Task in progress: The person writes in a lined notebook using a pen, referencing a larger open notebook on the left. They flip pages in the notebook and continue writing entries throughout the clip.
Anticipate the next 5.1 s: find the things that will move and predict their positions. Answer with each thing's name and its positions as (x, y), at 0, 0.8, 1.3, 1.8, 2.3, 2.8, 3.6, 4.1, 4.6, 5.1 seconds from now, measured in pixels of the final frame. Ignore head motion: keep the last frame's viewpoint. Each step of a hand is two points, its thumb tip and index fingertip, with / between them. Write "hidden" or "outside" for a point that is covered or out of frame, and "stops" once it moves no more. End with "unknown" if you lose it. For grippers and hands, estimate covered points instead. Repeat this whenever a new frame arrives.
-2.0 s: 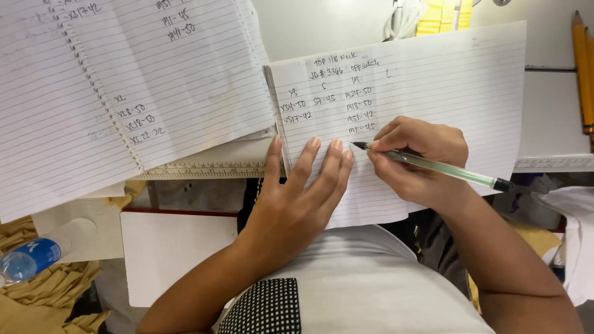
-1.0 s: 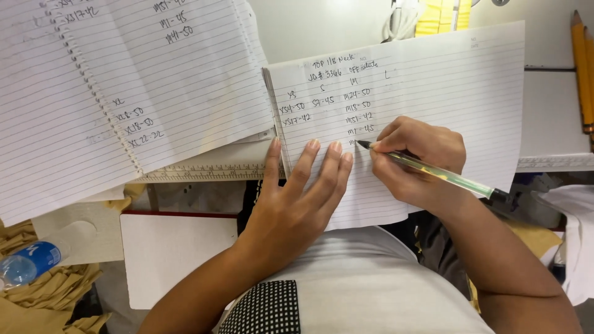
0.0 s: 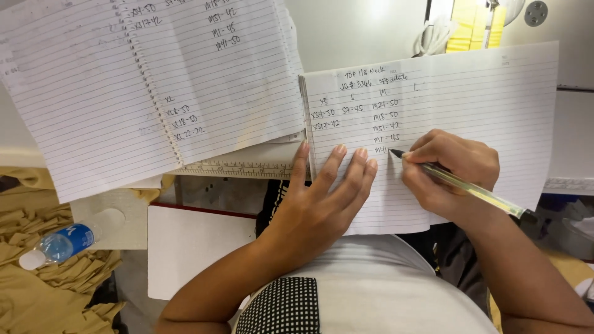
green ballpoint pen with black ends: (463, 185) (475, 184) outside (523, 268) (438, 269) (419, 252) (441, 254) (455, 255) (461, 258) (418, 274)
lined notebook with red cover: (427, 141) (427, 141) (445, 174) (447, 196) (446, 184) (441, 165) (472, 166) (463, 166) (459, 165) (419, 171)
large spiral-bound notebook: (148, 83) (148, 83) (148, 83) (148, 83) (148, 83) (159, 90) (189, 105) (198, 114) (195, 129) (206, 102)
left hand: (354, 188)/(374, 166) (355, 185)/(375, 163) (336, 225)/(333, 208) (343, 228)/(334, 206) (337, 221)/(324, 189) (286, 162)/(262, 124) (321, 168)/(302, 138) (308, 170)/(312, 152) (223, 186)/(224, 188) (89, 216)/(93, 231)
right hand: (407, 154)/(414, 166) (419, 154)/(424, 165) outside unknown

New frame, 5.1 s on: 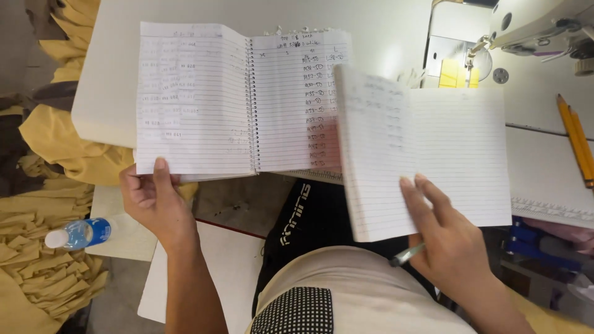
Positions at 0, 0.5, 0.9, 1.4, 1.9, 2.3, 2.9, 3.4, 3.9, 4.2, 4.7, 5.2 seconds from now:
green ballpoint pen with black ends: (416, 250) (390, 240) (396, 247) (402, 243) (430, 253) (459, 264) (412, 242) (438, 246) (423, 243) (400, 243) (422, 249) (402, 246)
lined notebook with red cover: (416, 160) (407, 153) (412, 158) (404, 155) (404, 151) (404, 151) (411, 151) (419, 152) (411, 152) (411, 149) (417, 146) (413, 152)
large spiral-bound notebook: (252, 105) (255, 98) (250, 89) (250, 89) (250, 89) (250, 89) (245, 88) (241, 87) (240, 88) (244, 89) (260, 82) (247, 91)
left hand: (155, 160)/(152, 175) (317, 160)/(311, 143) (333, 147)/(316, 115) (325, 143)/(317, 116) (324, 140)/(316, 116) (325, 143)/(317, 118) (220, 145)/(155, 135) (333, 153)/(345, 133) (324, 149)/(333, 140) (316, 136)/(318, 134) (223, 137)/(210, 149) (195, 152)/(157, 139)
right hand: (422, 227)/(406, 185) (401, 216)/(378, 183) (404, 217)/(386, 188) (385, 233)/(381, 190) (474, 253)/(446, 229) (430, 224)/(417, 195) (401, 217)/(398, 179) (420, 215)/(422, 189) (416, 221)/(409, 181) (391, 213)/(386, 187) (416, 216)/(408, 187) (394, 219)/(387, 191)

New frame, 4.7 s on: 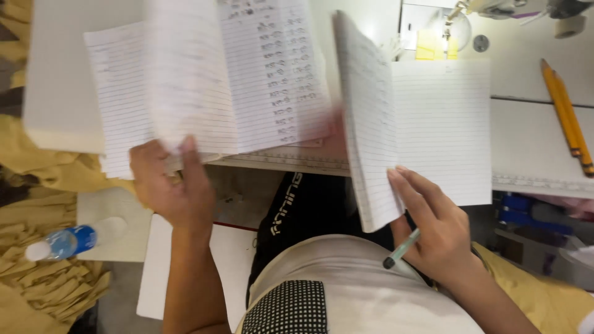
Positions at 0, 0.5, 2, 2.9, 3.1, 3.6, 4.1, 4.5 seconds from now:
green ballpoint pen with black ends: (408, 242) (389, 239) (432, 160) (433, 158) (441, 157) (438, 153) (441, 154) (429, 155)
lined notebook with red cover: (397, 135) (394, 140) (393, 118) stops
large spiral-bound notebook: (226, 76) (211, 88) (209, 78) stops
left hand: (189, 141)/(178, 155) (158, 160)/(114, 151) (361, 190)/(376, 173) (364, 187)/(379, 169) (364, 186)/(380, 168) (364, 182)/(379, 163) stops
right hand: (401, 207)/(391, 178) (380, 210)/(371, 183) (387, 148)/(392, 140) (388, 144)/(395, 138) (393, 143)/(403, 134) (389, 141)/(396, 140) (392, 141)/(398, 138) (380, 144)/(387, 141)

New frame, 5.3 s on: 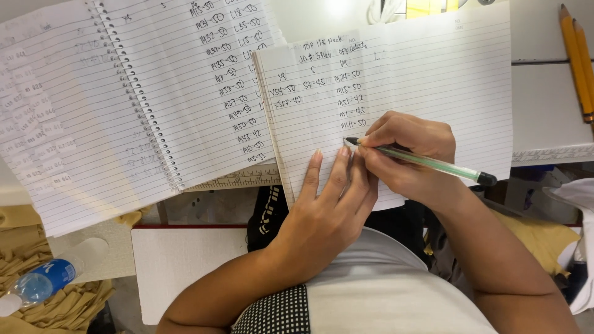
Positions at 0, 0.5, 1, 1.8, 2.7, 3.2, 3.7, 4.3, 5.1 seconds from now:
green ballpoint pen with black ends: (420, 160) (421, 161) (419, 165) (424, 167) (429, 159) (440, 158) (459, 133) (424, 172) (421, 177)
right hand: (362, 142)/(368, 152) (364, 142)/(370, 152) (366, 142)/(372, 152) (374, 141)/(379, 155) (382, 137)/(384, 147) (386, 136)/(391, 148) (394, 116)/(403, 117) (360, 153)/(370, 161) (364, 152)/(372, 162)

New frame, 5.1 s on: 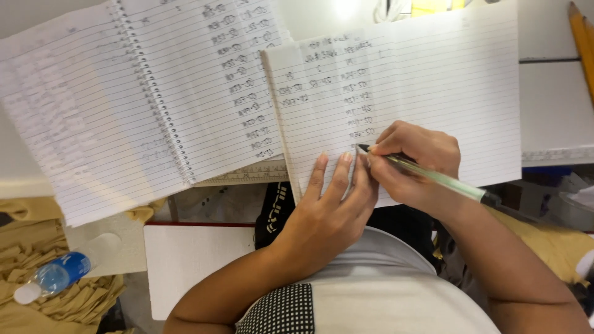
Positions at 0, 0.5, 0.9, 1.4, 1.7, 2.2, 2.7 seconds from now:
green ballpoint pen with black ends: (429, 173) (429, 175) (432, 178) (439, 176) (440, 175) (466, 142) (447, 167)
right hand: (372, 148)/(380, 158) (378, 148)/(383, 159) (382, 147)/(388, 160) (388, 144)/(393, 157) (392, 145)/(398, 156) (397, 124)/(407, 128) (381, 148)/(392, 152)

